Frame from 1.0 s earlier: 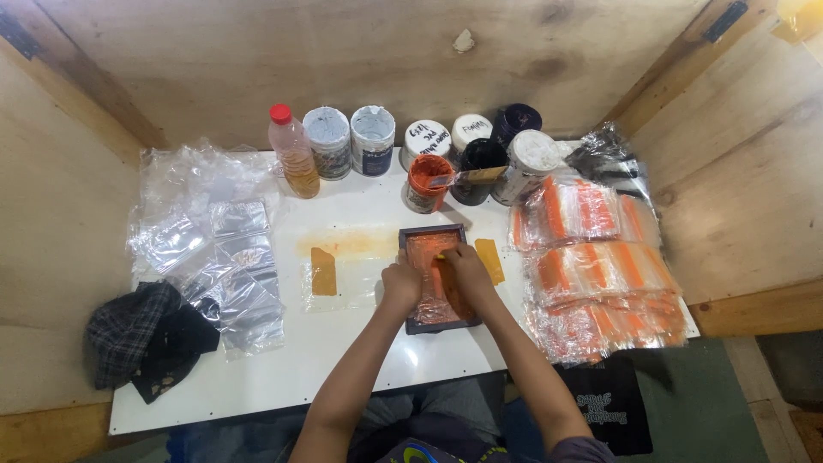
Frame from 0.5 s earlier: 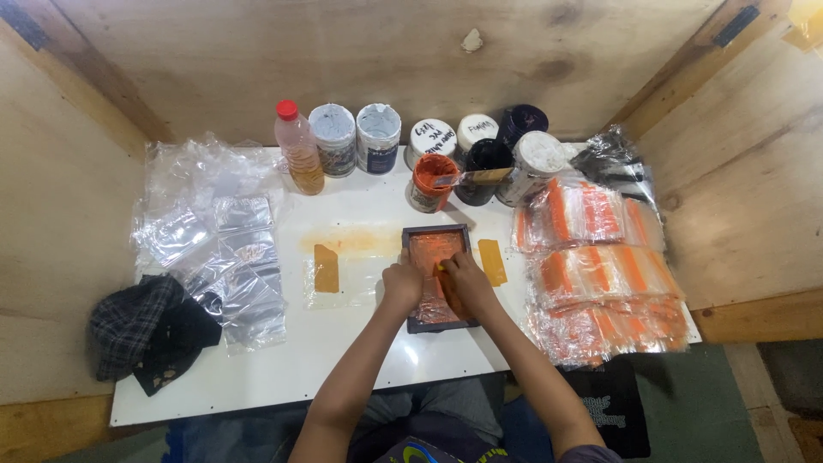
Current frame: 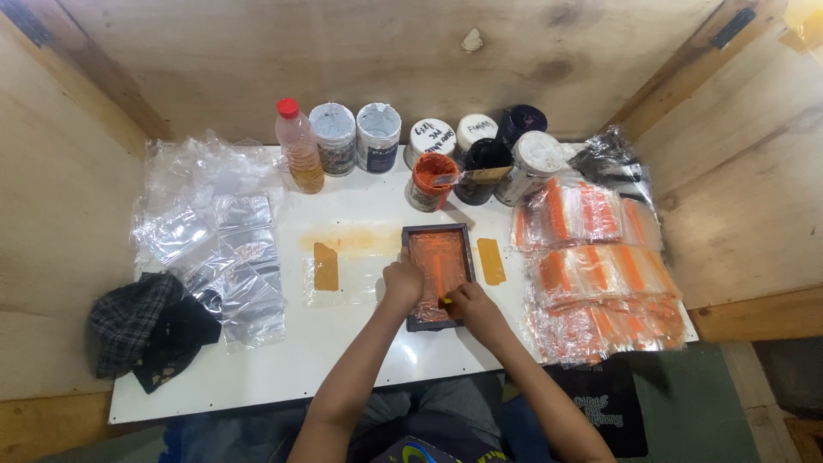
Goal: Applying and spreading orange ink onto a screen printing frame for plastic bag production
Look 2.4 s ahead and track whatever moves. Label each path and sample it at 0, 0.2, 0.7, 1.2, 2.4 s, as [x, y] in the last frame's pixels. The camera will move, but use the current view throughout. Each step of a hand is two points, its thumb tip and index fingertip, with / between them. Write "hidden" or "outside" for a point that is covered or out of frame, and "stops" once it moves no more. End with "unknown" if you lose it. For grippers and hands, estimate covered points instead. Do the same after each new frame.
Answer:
small yellow squeegee: [445, 301] [441, 285] [429, 256] [437, 290] [433, 230]
left hand: [405, 295]/[405, 275] [407, 293]/[404, 259] [417, 277]/[398, 260] [402, 296]/[402, 271] [411, 310]/[401, 249]
right hand: [456, 309]/[449, 298] [449, 297]/[439, 283] [428, 267]/[426, 259] [447, 305]/[439, 288] [465, 254]/[464, 239]

